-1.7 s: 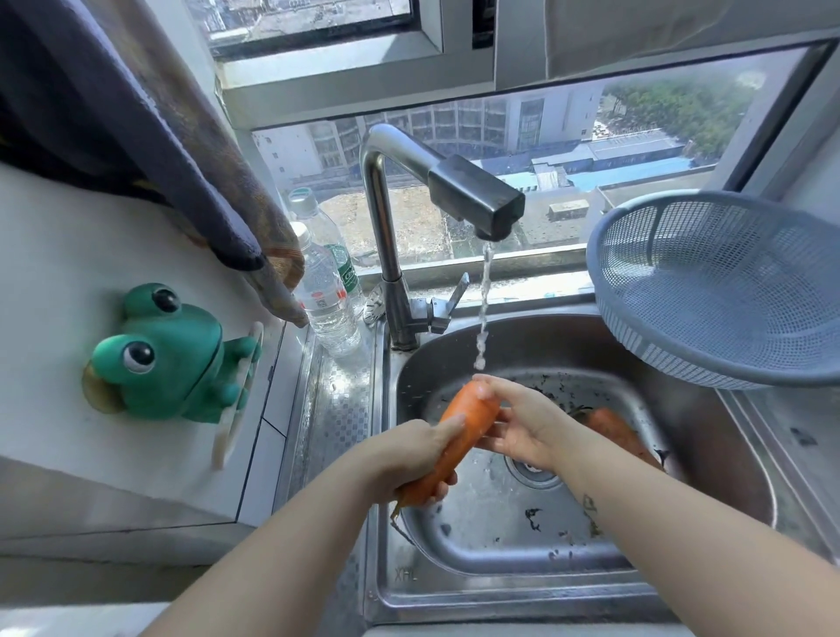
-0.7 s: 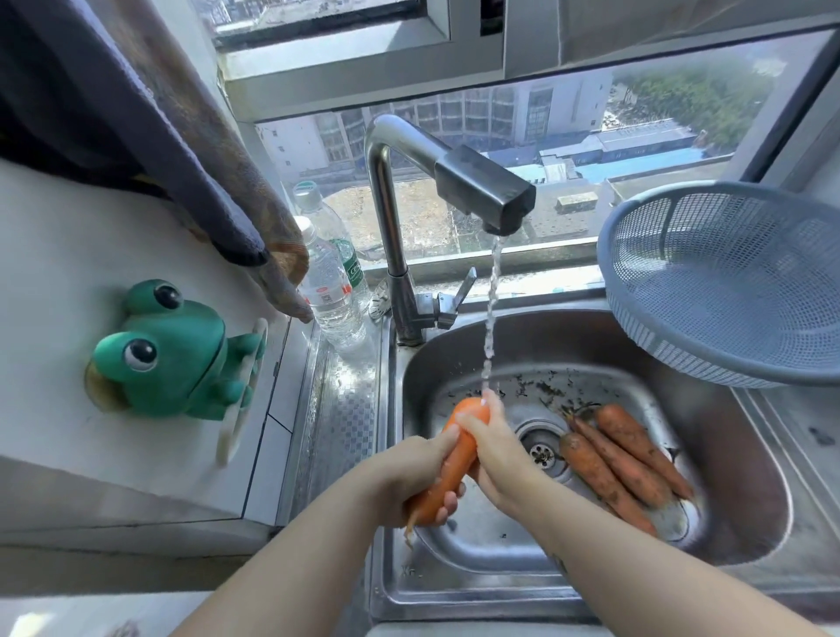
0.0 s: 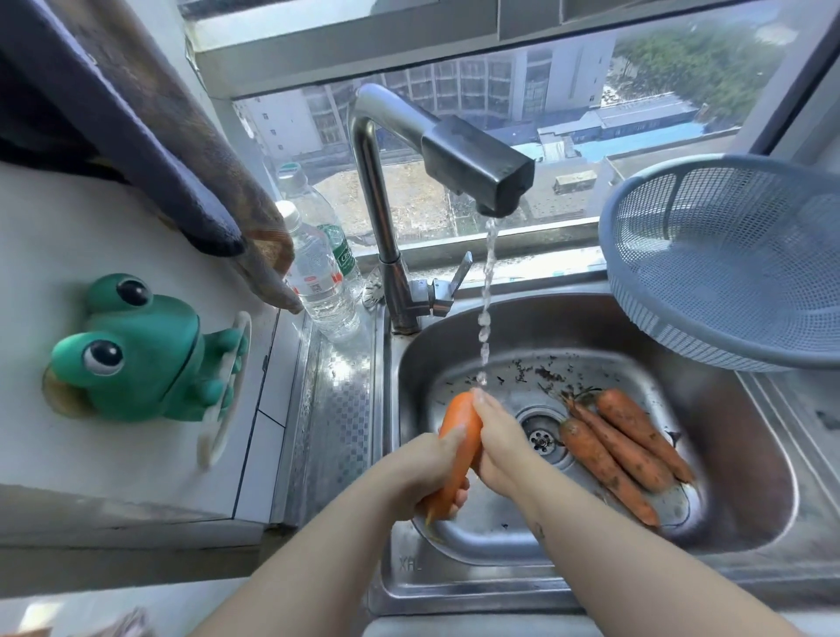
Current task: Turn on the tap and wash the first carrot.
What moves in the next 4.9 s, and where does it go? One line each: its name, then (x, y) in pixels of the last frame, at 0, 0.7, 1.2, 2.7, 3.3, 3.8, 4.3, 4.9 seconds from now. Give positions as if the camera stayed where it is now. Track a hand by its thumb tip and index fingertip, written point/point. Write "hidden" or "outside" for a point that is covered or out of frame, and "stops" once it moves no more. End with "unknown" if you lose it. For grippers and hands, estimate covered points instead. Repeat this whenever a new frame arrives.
large orange carrot with a thin root tail: (455, 453) (452, 441) (464, 450) (456, 441) (447, 439) (450, 438) (465, 430) (461, 434)
left hand: (465, 423)/(470, 469) (458, 407)/(478, 452) (479, 416)/(485, 460) (483, 450)/(483, 445) (475, 447)/(476, 441) (479, 446)/(481, 439) (478, 458)/(479, 440) (473, 458)/(468, 418)
right hand: (471, 392)/(463, 388) (466, 395)/(462, 375) (475, 387)/(471, 380) (468, 389)/(460, 370) (470, 392)/(457, 370) (463, 395)/(460, 366) (447, 397)/(479, 359) (473, 396)/(460, 362)

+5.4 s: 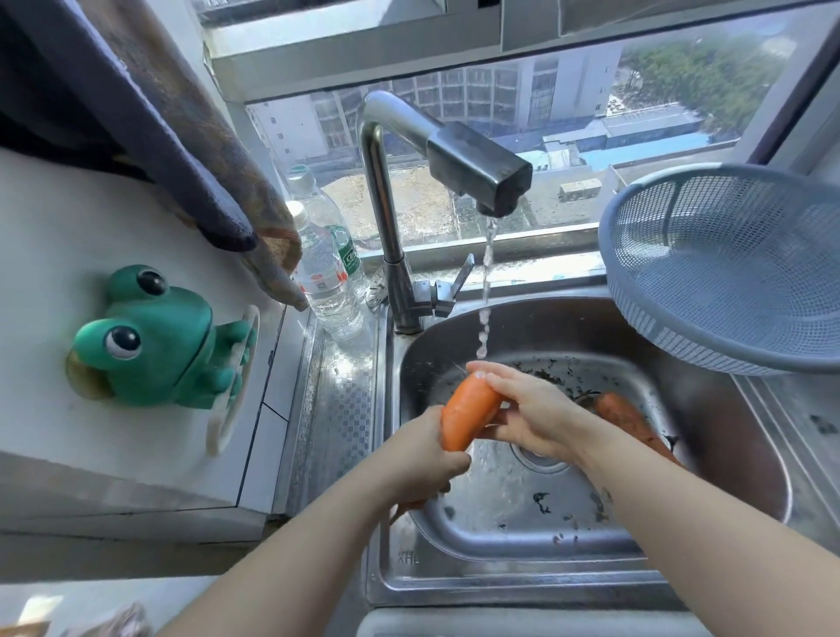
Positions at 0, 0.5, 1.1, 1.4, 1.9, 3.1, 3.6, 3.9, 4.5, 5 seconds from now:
large orange carrot with a thin root tail: (458, 427) (464, 438) (449, 436) (470, 427) (462, 420) (488, 406) (486, 374) (488, 363) (501, 378) (490, 388)
left hand: (467, 451)/(462, 415) (496, 449)/(483, 437) (476, 445)/(468, 448) (481, 453)/(463, 431) (467, 443)/(453, 424) (510, 367)/(501, 416) (516, 399)/(501, 375) (520, 374)/(493, 374) (495, 335)/(537, 374) (505, 359)/(504, 380)
right hand: (478, 377)/(459, 369) (499, 360)/(478, 357) (474, 368)/(461, 358) (479, 361)/(466, 373) (454, 380)/(480, 358) (493, 326)/(488, 338) (492, 293)/(492, 304) (491, 287)/(494, 303) (500, 291)/(497, 298) (503, 306)/(501, 315)

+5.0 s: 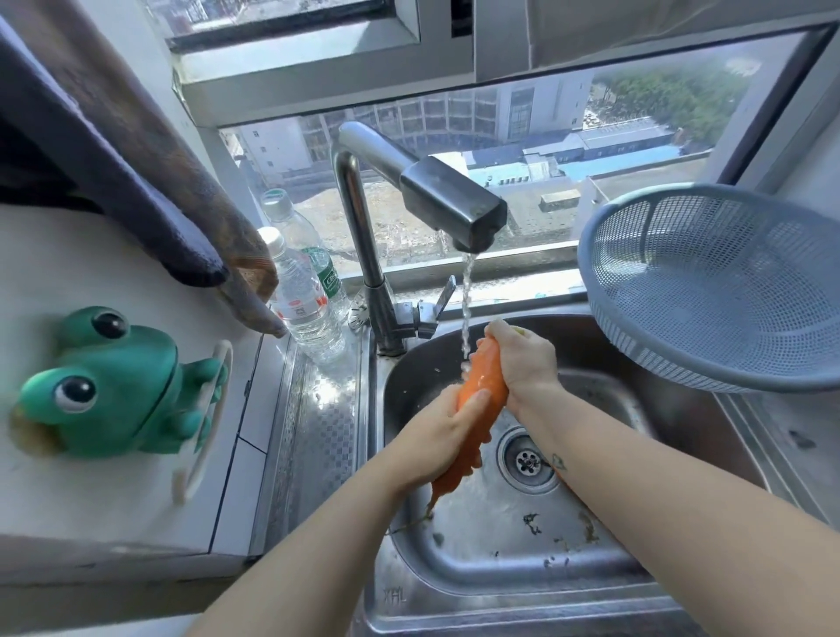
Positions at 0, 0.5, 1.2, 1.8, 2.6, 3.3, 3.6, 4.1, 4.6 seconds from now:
large orange carrot with a thin root tail: (474, 415) (464, 417) (467, 432) (455, 438) (442, 441) (467, 419) (467, 420) (465, 441) (473, 440)
left hand: (489, 386)/(488, 407) (475, 389)/(485, 405) (463, 384)/(490, 431) (467, 453)/(446, 429) (461, 461)/(436, 452) (494, 436)/(481, 392) (490, 432)/(466, 404) (487, 447)/(480, 412) (498, 435)/(471, 396)
right hand: (485, 329)/(483, 339) (471, 330)/(470, 342) (464, 342)/(462, 345) (450, 370)/(451, 385) (446, 370)/(439, 381) (443, 370)/(437, 371) (451, 369)/(436, 365) (460, 374)/(430, 367) (436, 377)/(431, 384)

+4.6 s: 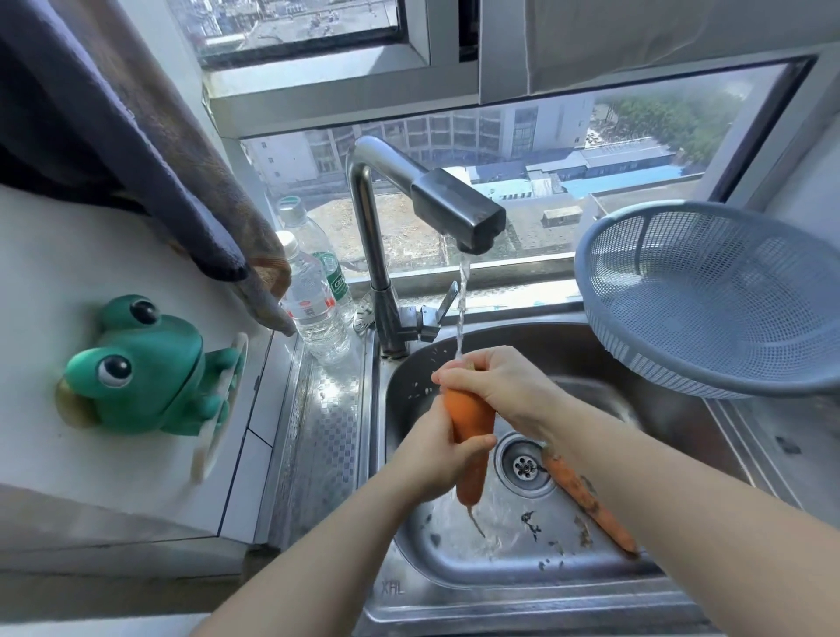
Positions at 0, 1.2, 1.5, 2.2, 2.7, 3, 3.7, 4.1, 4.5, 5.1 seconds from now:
large orange carrot with a thin root tail: (471, 436) (506, 395) (508, 426) (495, 421) (481, 420) (484, 410) (453, 408) (443, 409) (448, 394) (447, 424)
left hand: (496, 433)/(471, 396) (463, 348)/(458, 377) (446, 354)/(465, 359) (429, 362)/(421, 345) (483, 390)/(438, 374) (438, 360)/(438, 369) (439, 386)/(466, 417) (422, 382)/(457, 430) (463, 383)/(457, 424) (472, 412)/(471, 451)
right hand: (438, 375)/(433, 382) (538, 438)/(532, 403) (503, 459)/(511, 463) (496, 454)/(512, 440) (480, 457)/(489, 455) (487, 440)/(495, 404) (435, 335)/(450, 338) (422, 386)/(480, 337) (445, 335)/(446, 358) (444, 342)/(441, 353)

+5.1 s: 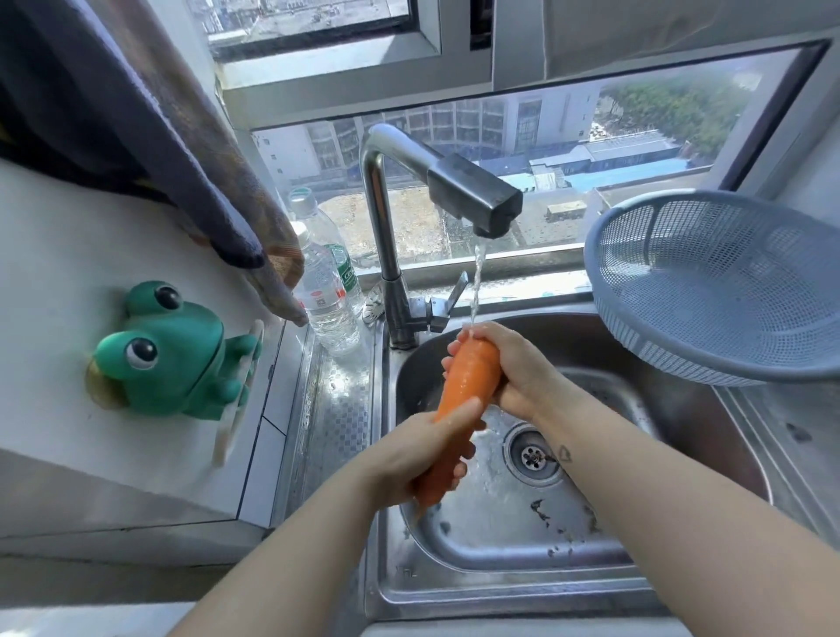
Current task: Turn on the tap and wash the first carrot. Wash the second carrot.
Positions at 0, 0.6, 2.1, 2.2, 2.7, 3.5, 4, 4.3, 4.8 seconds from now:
large orange carrot with a thin root tail: (459, 410) (473, 393) (470, 408) (474, 398) (483, 383) (379, 445) (335, 395) (341, 415) (341, 415)
orange carrot with dark dirt marks: (607, 476) (607, 476) (607, 476) (607, 476) (607, 476) (607, 476) (607, 476) (607, 476) (585, 422)
left hand: (485, 397)/(483, 436) (489, 428)/(490, 405) (456, 337)/(501, 379) (451, 327)/(503, 371) (494, 410)/(476, 342) (384, 444)/(398, 435) (340, 434)/(348, 390) (421, 443)/(424, 417) (498, 458)/(500, 443)
right hand: (456, 329)/(453, 340) (441, 372)/(459, 314) (437, 318)/(436, 322) (447, 298)/(449, 316) (490, 300)/(496, 322) (425, 445)/(425, 452) (460, 444)/(459, 450) (534, 452)/(536, 463) (571, 452)/(568, 418)

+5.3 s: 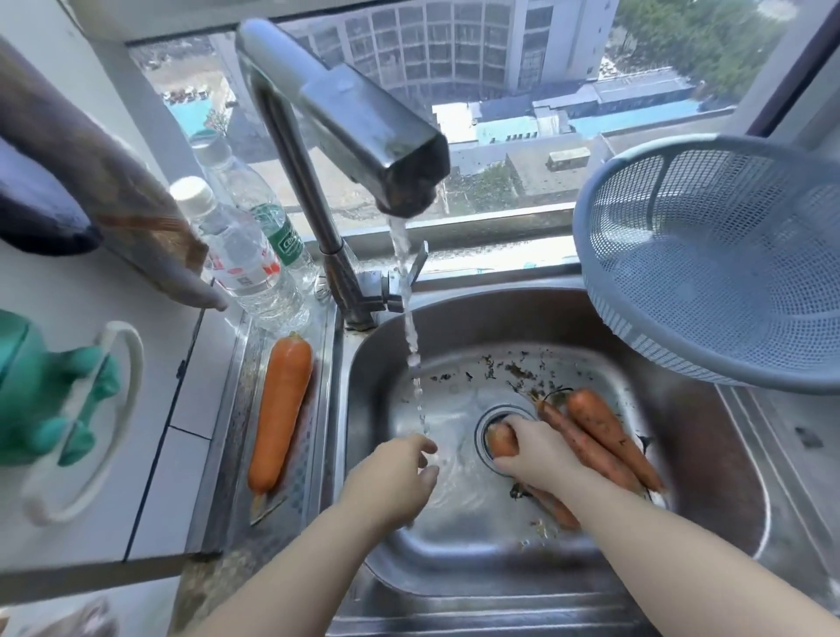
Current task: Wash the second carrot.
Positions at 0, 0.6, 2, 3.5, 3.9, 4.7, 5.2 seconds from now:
orange carrot with dark dirt marks: (533, 478) outside outside hidden hidden outside hidden
left hand: (436, 455)/(437, 435) (415, 403)/(442, 459) (408, 443)/(390, 448) (404, 430)/(430, 467) (414, 425)/(437, 462) (439, 462)/(424, 397) (431, 371)/(450, 348)
right hand: (497, 453)/(502, 430) (403, 388)/(429, 366) (409, 391)/(404, 402) (418, 371)/(408, 386) (403, 363)/(400, 374) (445, 326)/(433, 344) (433, 281)/(432, 286)

